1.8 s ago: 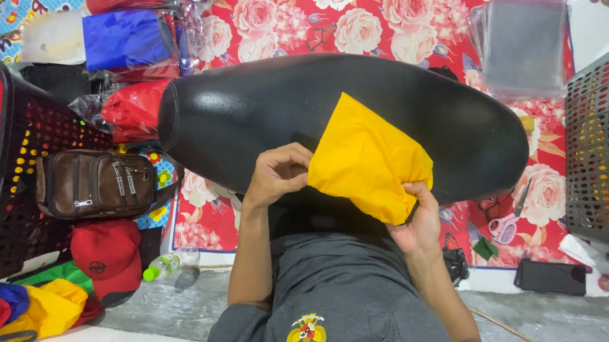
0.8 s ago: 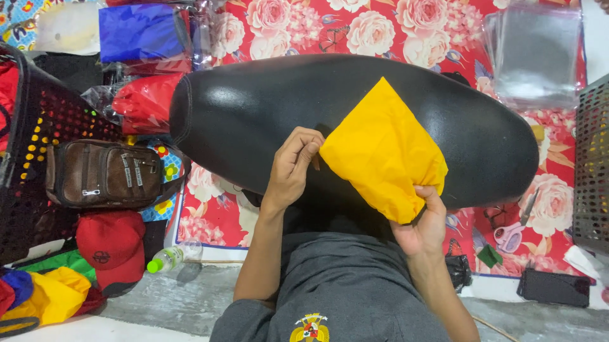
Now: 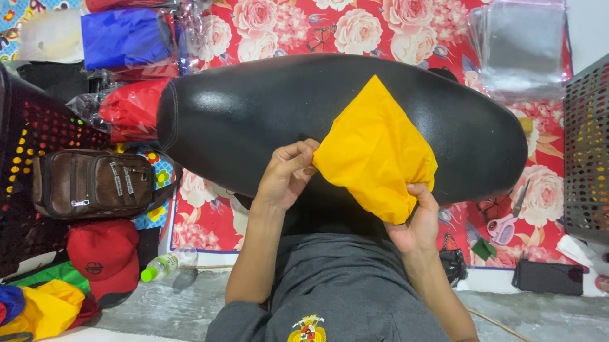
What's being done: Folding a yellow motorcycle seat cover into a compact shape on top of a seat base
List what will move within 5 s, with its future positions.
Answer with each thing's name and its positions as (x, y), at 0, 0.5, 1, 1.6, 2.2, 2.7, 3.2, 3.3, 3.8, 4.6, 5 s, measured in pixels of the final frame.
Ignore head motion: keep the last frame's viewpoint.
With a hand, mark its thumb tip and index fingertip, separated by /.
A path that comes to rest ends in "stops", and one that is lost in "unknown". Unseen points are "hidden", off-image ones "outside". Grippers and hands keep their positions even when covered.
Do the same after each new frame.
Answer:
left hand: (314, 148)/(315, 159) (318, 150)/(320, 154) (310, 145)/(319, 159) (325, 162)/(318, 156) (311, 154)/(314, 145) (318, 158)/(315, 150) (329, 172)/(322, 158) (320, 161)/(320, 158) (311, 170)/(311, 159) (321, 162)/(317, 157) (308, 143)/(317, 153)

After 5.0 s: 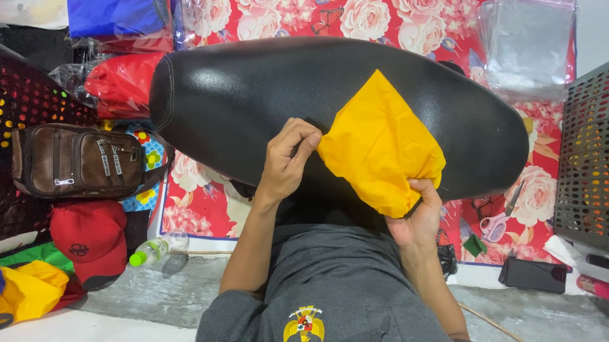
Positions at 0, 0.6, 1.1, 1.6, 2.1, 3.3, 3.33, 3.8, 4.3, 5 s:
yellow motorcycle seat cover: (383, 145) (384, 147) (369, 151) (378, 149) (385, 142) (374, 126) (375, 127) (371, 130) (367, 136) (360, 133)
left hand: (318, 133)/(326, 144) (324, 145)/(319, 148) (311, 146)/(313, 161) (325, 161)/(318, 153) (318, 160)/(316, 115) (382, 200)/(371, 157) (382, 200)/(371, 156) (381, 203)/(374, 157) (367, 181)/(362, 145) (370, 154)/(350, 134)
right hand: (414, 181)/(409, 163) (414, 181)/(410, 165) (402, 180)/(395, 166) (412, 177)/(405, 165) (420, 179)/(415, 162) (426, 166)/(418, 153) (427, 166)/(418, 154) (424, 166)/(414, 168) (407, 168)/(419, 159) (403, 191)/(409, 164)

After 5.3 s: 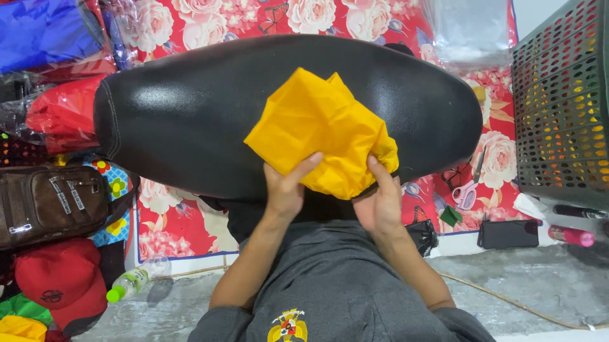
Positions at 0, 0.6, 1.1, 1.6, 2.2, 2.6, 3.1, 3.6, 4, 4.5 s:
yellow motorcycle seat cover: (322, 134) (340, 145) (340, 142) (342, 143) (341, 127) (338, 123) (337, 132) (340, 138) (338, 139) (342, 136)
left hand: (320, 159)/(299, 130) (313, 103)/(306, 110) (298, 91)/(299, 106) (292, 92)/(301, 102) (313, 110)/(307, 98) (292, 85)/(277, 92) (288, 83)/(285, 98) (274, 87)/(285, 84) (327, 127)/(317, 125) (304, 112)/(306, 121)
right hand: (373, 160)/(371, 143) (385, 145)/(394, 131) (401, 117)/(395, 134) (404, 112)/(405, 139) (395, 99)/(398, 121) (401, 99)/(400, 123) (396, 104)/(400, 129) (390, 111)/(397, 130) (391, 110)/(396, 129) (401, 112)/(404, 134)

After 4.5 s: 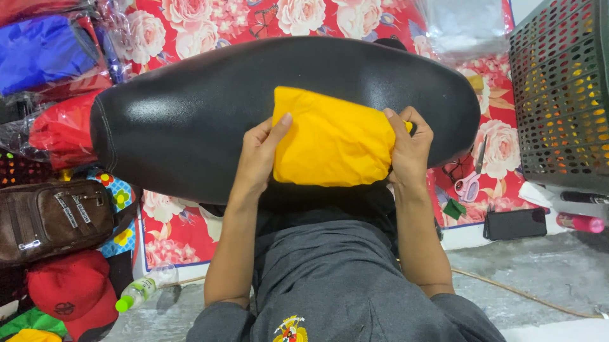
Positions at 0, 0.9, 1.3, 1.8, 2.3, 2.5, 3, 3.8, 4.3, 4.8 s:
yellow motorcycle seat cover: (332, 138) (349, 135) (350, 130) (350, 125) (349, 124) (351, 125) (352, 130) (357, 132) (357, 129) (362, 133)
left hand: (292, 116)/(295, 125) (289, 166)/(292, 164) (298, 165)/(288, 153) (292, 149)/(288, 149) (290, 153)/(291, 147) (298, 159)/(290, 149) (300, 163)/(297, 163) (316, 182)/(307, 173) (308, 154)/(311, 157) (304, 147)/(313, 144)
right hand: (391, 110)/(395, 132) (405, 118)/(409, 138) (409, 118)/(410, 140) (413, 118)/(410, 136) (409, 119)/(407, 137) (410, 120)/(407, 137) (405, 127)/(405, 146) (417, 130)/(404, 138) (424, 129)/(408, 140) (439, 128)/(431, 151)

